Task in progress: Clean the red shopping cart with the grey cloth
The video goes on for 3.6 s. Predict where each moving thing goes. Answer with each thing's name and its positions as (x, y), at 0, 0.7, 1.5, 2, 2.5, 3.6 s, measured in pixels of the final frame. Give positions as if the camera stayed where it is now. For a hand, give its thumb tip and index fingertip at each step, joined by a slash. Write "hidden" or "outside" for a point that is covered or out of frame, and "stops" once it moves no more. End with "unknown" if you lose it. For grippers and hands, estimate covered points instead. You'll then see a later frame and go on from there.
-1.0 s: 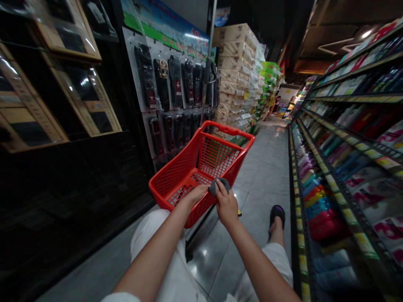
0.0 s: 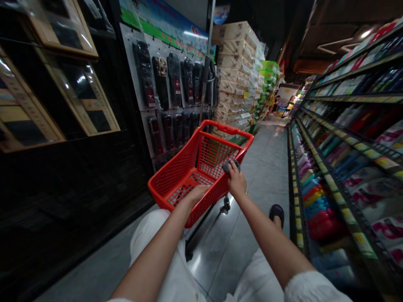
red shopping cart: (201, 172) (205, 171) (205, 170) (205, 170) (205, 167) (208, 166)
grey and yellow cloth: (231, 167) (200, 207) (197, 213) (209, 202) (204, 207) (217, 196)
left hand: (215, 188)/(215, 192) (202, 189)/(204, 194) (202, 187)/(208, 192) (210, 191)/(214, 194) (214, 189)/(216, 188) (220, 187)/(219, 186)
right hand: (232, 177)/(228, 164) (205, 219)/(193, 202) (203, 225)/(190, 209) (206, 215)/(205, 196) (201, 219)/(202, 203) (214, 201)/(214, 195)

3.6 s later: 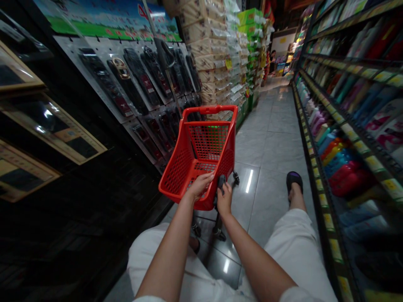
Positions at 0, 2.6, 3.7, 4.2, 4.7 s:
red shopping cart: (201, 158) (199, 158) (208, 159) (208, 156) (210, 155)
grey and yellow cloth: (221, 183) (229, 198) (234, 158) (236, 161) (244, 197)
left hand: (216, 176)/(219, 174) (225, 177)/(221, 190) (232, 187)/(224, 194) (234, 181)/(226, 189) (230, 179)/(225, 189)
right hand: (219, 188)/(218, 183) (228, 189)/(224, 183) (237, 159)/(235, 159) (240, 164)/(236, 161) (244, 183)/(241, 178)

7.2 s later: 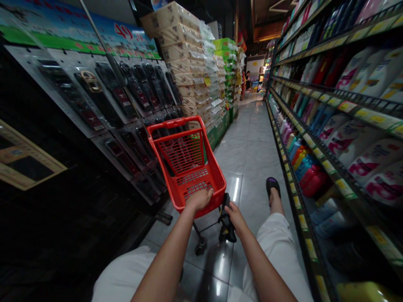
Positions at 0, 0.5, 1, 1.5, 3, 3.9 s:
grey and yellow cloth: (226, 219) (230, 219) (227, 219) (227, 195) (227, 181) (241, 178)
right hand: (223, 204)/(222, 198) (226, 206)/(225, 201) (226, 207)/(225, 202) (229, 192)/(227, 186) (228, 186)/(228, 177) (241, 183)/(237, 176)

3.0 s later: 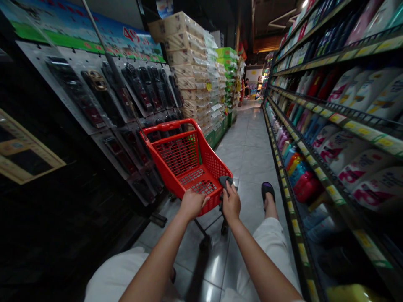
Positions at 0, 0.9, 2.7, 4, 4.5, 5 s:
grey and yellow cloth: (225, 184) (239, 181) (234, 189) (237, 188) (238, 184) (236, 194)
left hand: (210, 197)/(204, 203) (226, 202)/(220, 204) (235, 190)/(238, 188) stops
right hand: (226, 188)/(226, 179) (239, 186)/(235, 179) (233, 185)/(231, 183) (243, 179)/(237, 179) (234, 182)/(236, 182) (236, 187)/(236, 184)

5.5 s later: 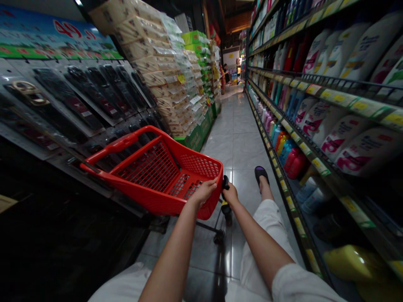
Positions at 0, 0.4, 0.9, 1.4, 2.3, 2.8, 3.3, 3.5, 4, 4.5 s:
grey and yellow cloth: (225, 189) (225, 190) (227, 174) (225, 177) (221, 206) (222, 199) (223, 192) (225, 178) (225, 173) hidden

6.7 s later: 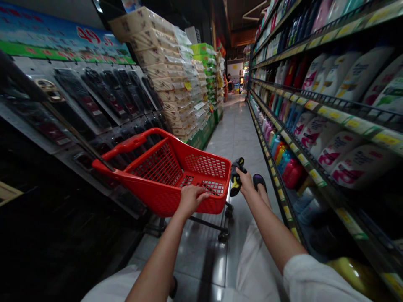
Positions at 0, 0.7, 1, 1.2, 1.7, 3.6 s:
red shopping cart: (171, 176) (172, 178) (170, 175) (171, 174) (173, 177) (142, 201)
grey and yellow cloth: (237, 175) (237, 183) (243, 193) (232, 186) (237, 187) (225, 197)
left hand: (210, 195)/(203, 199) (210, 196)/(204, 199) (211, 190)/(206, 193) (213, 187)/(209, 189) (221, 183)/(217, 185) (206, 195)/(202, 198)
right hand: (235, 167)/(237, 168) (235, 175)/(237, 174) (240, 185)/(242, 183) (230, 183)/(232, 178) (235, 183)/(237, 178) (223, 196)/(225, 188)

